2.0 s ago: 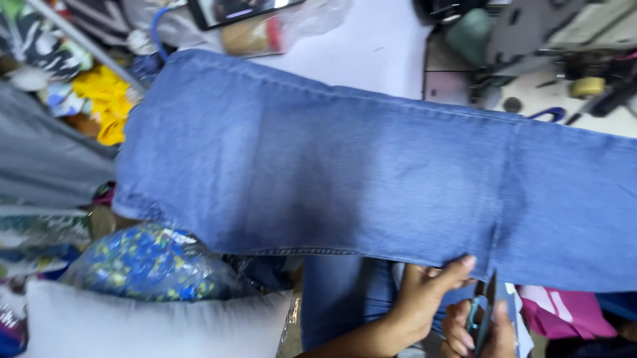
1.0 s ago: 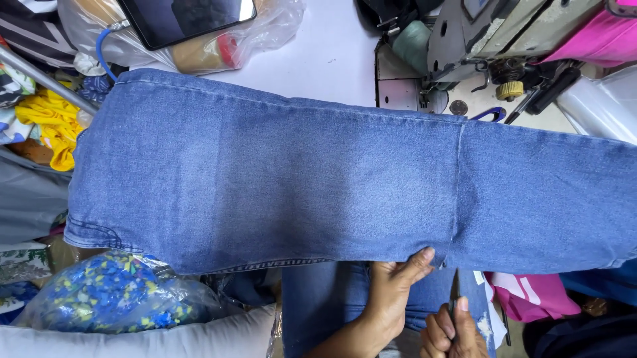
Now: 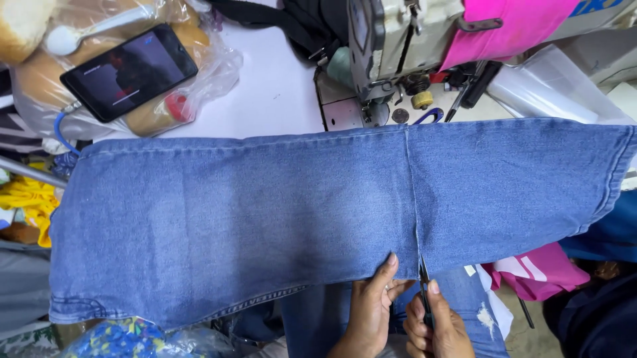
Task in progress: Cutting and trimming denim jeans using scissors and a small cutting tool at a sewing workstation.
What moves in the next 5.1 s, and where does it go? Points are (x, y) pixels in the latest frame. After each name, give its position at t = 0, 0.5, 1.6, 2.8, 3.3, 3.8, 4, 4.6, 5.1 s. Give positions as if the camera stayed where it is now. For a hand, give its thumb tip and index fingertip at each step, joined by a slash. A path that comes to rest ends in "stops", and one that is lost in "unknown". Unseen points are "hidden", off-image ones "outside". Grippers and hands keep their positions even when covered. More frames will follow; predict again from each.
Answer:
black thread snips: (425, 288) (424, 286) (423, 285) (428, 284) (428, 274) (429, 265) stops
blue denim jeans: (304, 211) (307, 212) (304, 212) (314, 212) (321, 211) (313, 213) (310, 216) stops
left hand: (393, 256)/(394, 272) (407, 265)/(407, 271) (410, 266)/(422, 273) (407, 271)/(405, 253) (409, 271)/(405, 255) (407, 273)/(405, 250) (408, 272)/(403, 259) (404, 268)/(402, 252) (407, 274)/(397, 244)
right hand: (433, 281)/(420, 314) (431, 282)/(426, 321) (431, 288)/(428, 328) (435, 284)/(425, 324) unknown

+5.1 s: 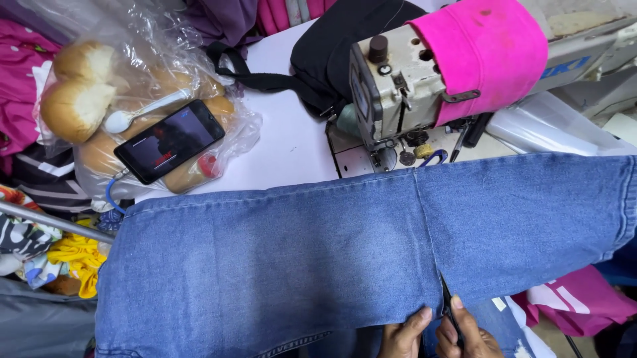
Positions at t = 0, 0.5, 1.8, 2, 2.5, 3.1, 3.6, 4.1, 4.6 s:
black thread snips: (447, 300) (450, 304) (452, 305) (451, 294) (444, 285) (440, 281) (446, 278) (448, 276) (442, 270)
left hand: (429, 311)/(416, 280) (428, 314)/(401, 283) (417, 311)/(418, 307) (419, 310)/(433, 300) (417, 308)/(431, 287) (386, 297)/(394, 279) (371, 240)/(356, 204) stops
right hand: (454, 298)/(458, 340) (459, 298)/(459, 340) (463, 305)/(462, 342) (459, 287)/(456, 328) (449, 281)/(449, 318) (447, 279)/(441, 317) (458, 277)/(452, 315) (457, 272)/(452, 311) (449, 265)/(446, 302)

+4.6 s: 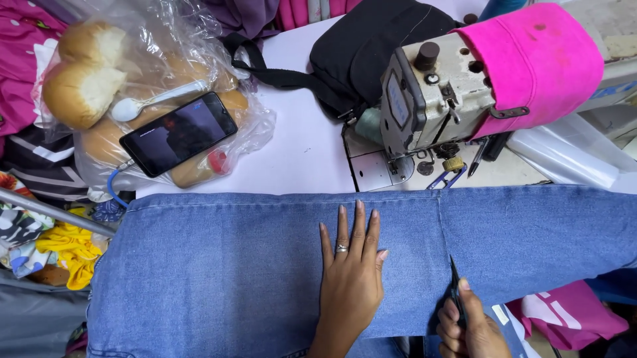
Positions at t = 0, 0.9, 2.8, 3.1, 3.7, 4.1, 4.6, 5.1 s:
black thread snips: (456, 283) (458, 287) (452, 281) (451, 275) (446, 278) stops
left hand: (387, 252)/(377, 212) (388, 253)/(372, 214) (443, 217)/(428, 197) (445, 217)/(442, 204) (438, 219)/(447, 198) stops
right hand: (463, 279)/(458, 317) (469, 284)/(468, 324) (460, 277)/(455, 316) (460, 271)/(453, 310) (454, 275)/(446, 317) stops

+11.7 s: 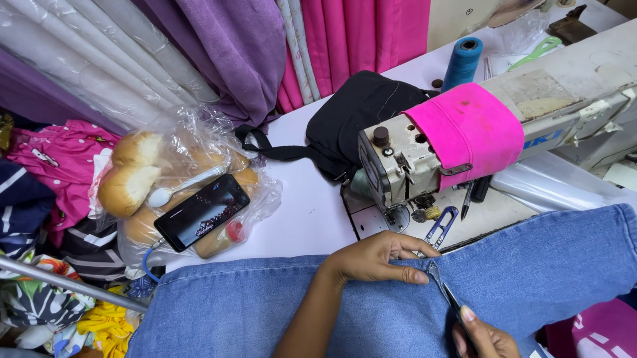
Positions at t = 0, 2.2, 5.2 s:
black thread snips: (454, 304) (450, 296) (484, 294)
blue denim jeans: (348, 318) (354, 316) (335, 325)
left hand: (422, 281)/(442, 258) (442, 271)/(461, 233) (421, 265)/(437, 225)
right hand: (463, 306)/(457, 355) (457, 302)/(448, 345) (499, 287)/(470, 319)

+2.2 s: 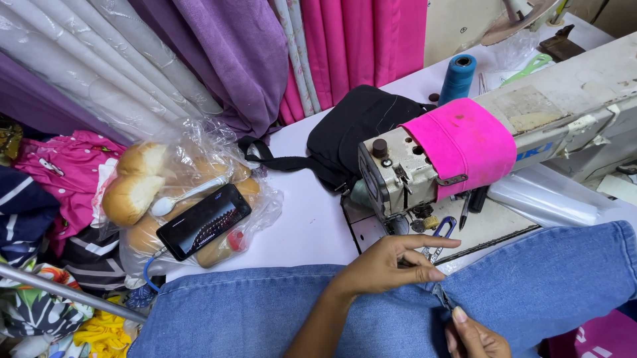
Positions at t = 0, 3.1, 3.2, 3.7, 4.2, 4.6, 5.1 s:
black thread snips: (448, 305) (483, 304) (476, 302) (468, 295) (464, 296) stops
blue denim jeans: (353, 324) (335, 334) stops
left hand: (440, 280)/(457, 242) (419, 273)/(435, 234) (421, 275)/(436, 237) (422, 278)/(438, 239) (423, 281)/(441, 242) (425, 282)/(442, 244) (426, 276)/(440, 240)
right hand: (456, 311)/(447, 355) (497, 297)/(469, 330) (486, 293)/(464, 327) (477, 289)/(464, 324) (467, 284)/(461, 324) (466, 284)/(464, 323) (465, 290)/(457, 325)

